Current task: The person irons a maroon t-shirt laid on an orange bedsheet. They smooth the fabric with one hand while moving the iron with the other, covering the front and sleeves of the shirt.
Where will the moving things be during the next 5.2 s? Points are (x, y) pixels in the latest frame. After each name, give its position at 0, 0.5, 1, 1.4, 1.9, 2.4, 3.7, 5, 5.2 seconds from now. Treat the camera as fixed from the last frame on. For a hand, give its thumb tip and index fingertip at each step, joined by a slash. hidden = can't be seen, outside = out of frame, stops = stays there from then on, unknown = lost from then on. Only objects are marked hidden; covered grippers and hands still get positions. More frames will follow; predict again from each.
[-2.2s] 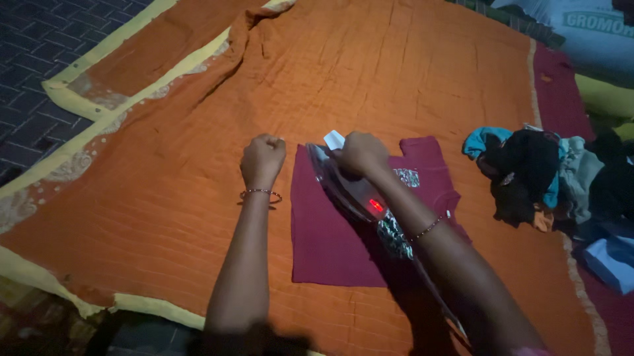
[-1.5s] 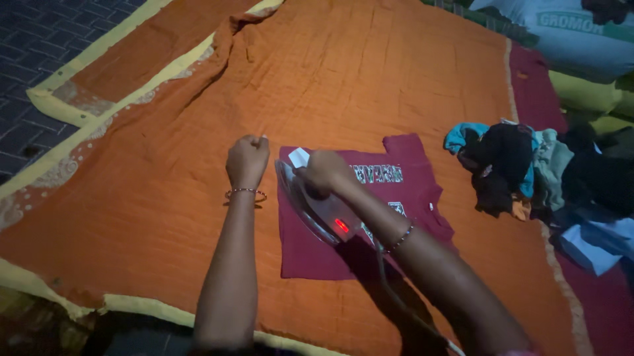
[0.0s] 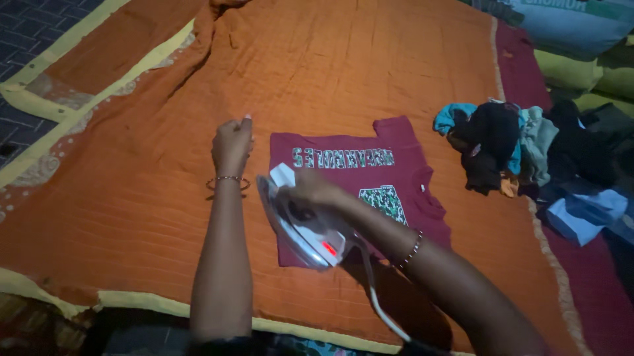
white and silver electric iron: (302, 220) (349, 251) (392, 154) (362, 145) (354, 141) (340, 140) (313, 140) (330, 140) (353, 136)
left hand: (248, 117)/(249, 140) (293, 136)/(285, 128) (279, 137)/(277, 134) (268, 139)/(269, 134) (268, 134)/(258, 140) (261, 135)/(256, 140) (251, 139)/(253, 141) stops
right hand: (281, 193)/(292, 201) (319, 228)/(330, 226) (382, 147)/(400, 138) (343, 142)/(348, 130) (336, 138)/(339, 125) (325, 138)/(326, 125) (286, 138)/(299, 127) (303, 140)/(321, 132) (326, 136)/(340, 128)

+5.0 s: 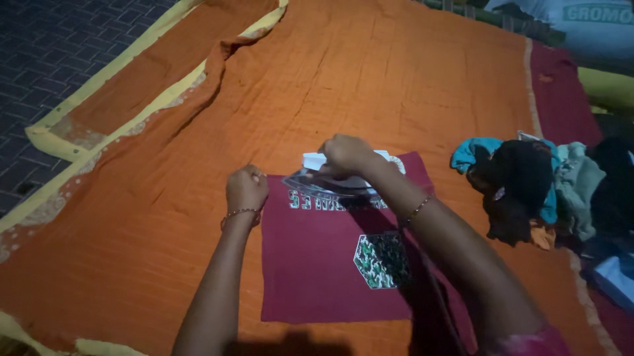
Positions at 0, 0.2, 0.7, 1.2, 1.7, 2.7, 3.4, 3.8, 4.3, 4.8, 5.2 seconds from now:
white and silver electric iron: (338, 177) (362, 172) (328, 175) (351, 174) (367, 175) (472, 186) (446, 210) (439, 198) (430, 198) (425, 201) (423, 201)
left hand: (262, 174)/(261, 178) (261, 176)/(262, 178) (264, 175)/(263, 176) (264, 173)/(264, 177) (264, 173)/(263, 177) (309, 177)/(296, 162) (411, 166)/(411, 152) (384, 149)/(382, 150) (381, 157)/(377, 156) (375, 156)/(373, 157) (374, 156)/(372, 158)
right hand: (309, 177)/(328, 168) (333, 173)/(349, 163) (299, 176)/(314, 165) (319, 177)/(337, 164) (338, 174)/(355, 164) (460, 152)/(481, 164) (434, 180)/(453, 181) (426, 168)/(445, 171) (419, 171)/(433, 170) (410, 176)/(428, 175) (411, 176)/(427, 174)

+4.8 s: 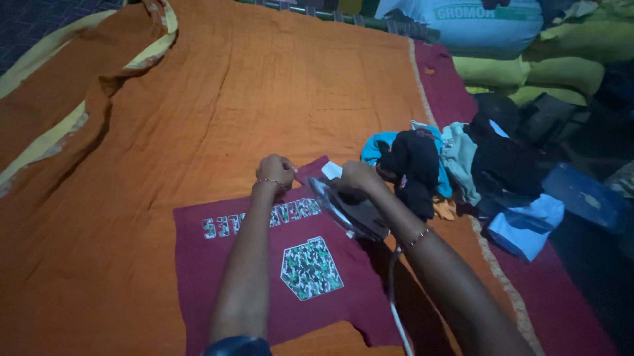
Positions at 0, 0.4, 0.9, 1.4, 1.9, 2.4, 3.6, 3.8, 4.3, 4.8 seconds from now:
white and silver electric iron: (348, 205) (345, 205) (332, 190) (333, 192) (339, 199) (339, 196) (360, 201) (354, 193) (369, 207) (354, 188)
left hand: (294, 170)/(292, 170) (292, 170)/(291, 172) (293, 168)/(290, 168) (294, 173)/(290, 173) (295, 173)/(291, 173) (296, 173)/(292, 173) (295, 173)/(291, 173) (295, 174)/(291, 174) (335, 224)/(323, 195) (333, 236)/(319, 202)
right hand: (328, 183)/(346, 179) (329, 184)/(344, 179) (313, 168)/(335, 167) (319, 170)/(334, 166) (323, 177)/(342, 173) (319, 173)/(341, 169) (343, 176)/(361, 174) (338, 167)/(355, 165) (353, 179)/(372, 181) (344, 160)/(357, 160)

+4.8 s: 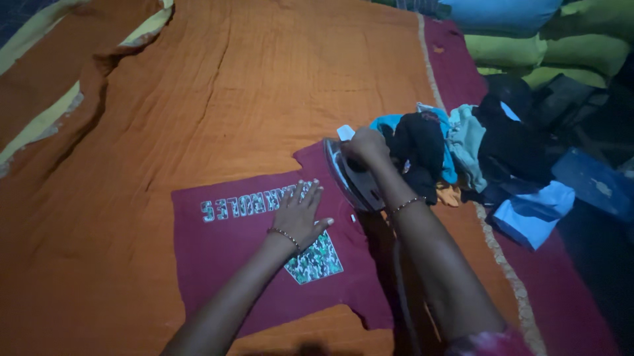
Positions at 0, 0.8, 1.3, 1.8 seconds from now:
white and silver electric iron: (355, 172) (385, 203) (426, 229) (413, 254)
left hand: (332, 220)/(319, 186) (297, 233)/(271, 197) (291, 247)/(262, 210) (382, 316)/(379, 299)
right hand: (344, 143)/(358, 144) (367, 178)/(385, 168) (407, 202)/(426, 196) (394, 230)/(410, 222)

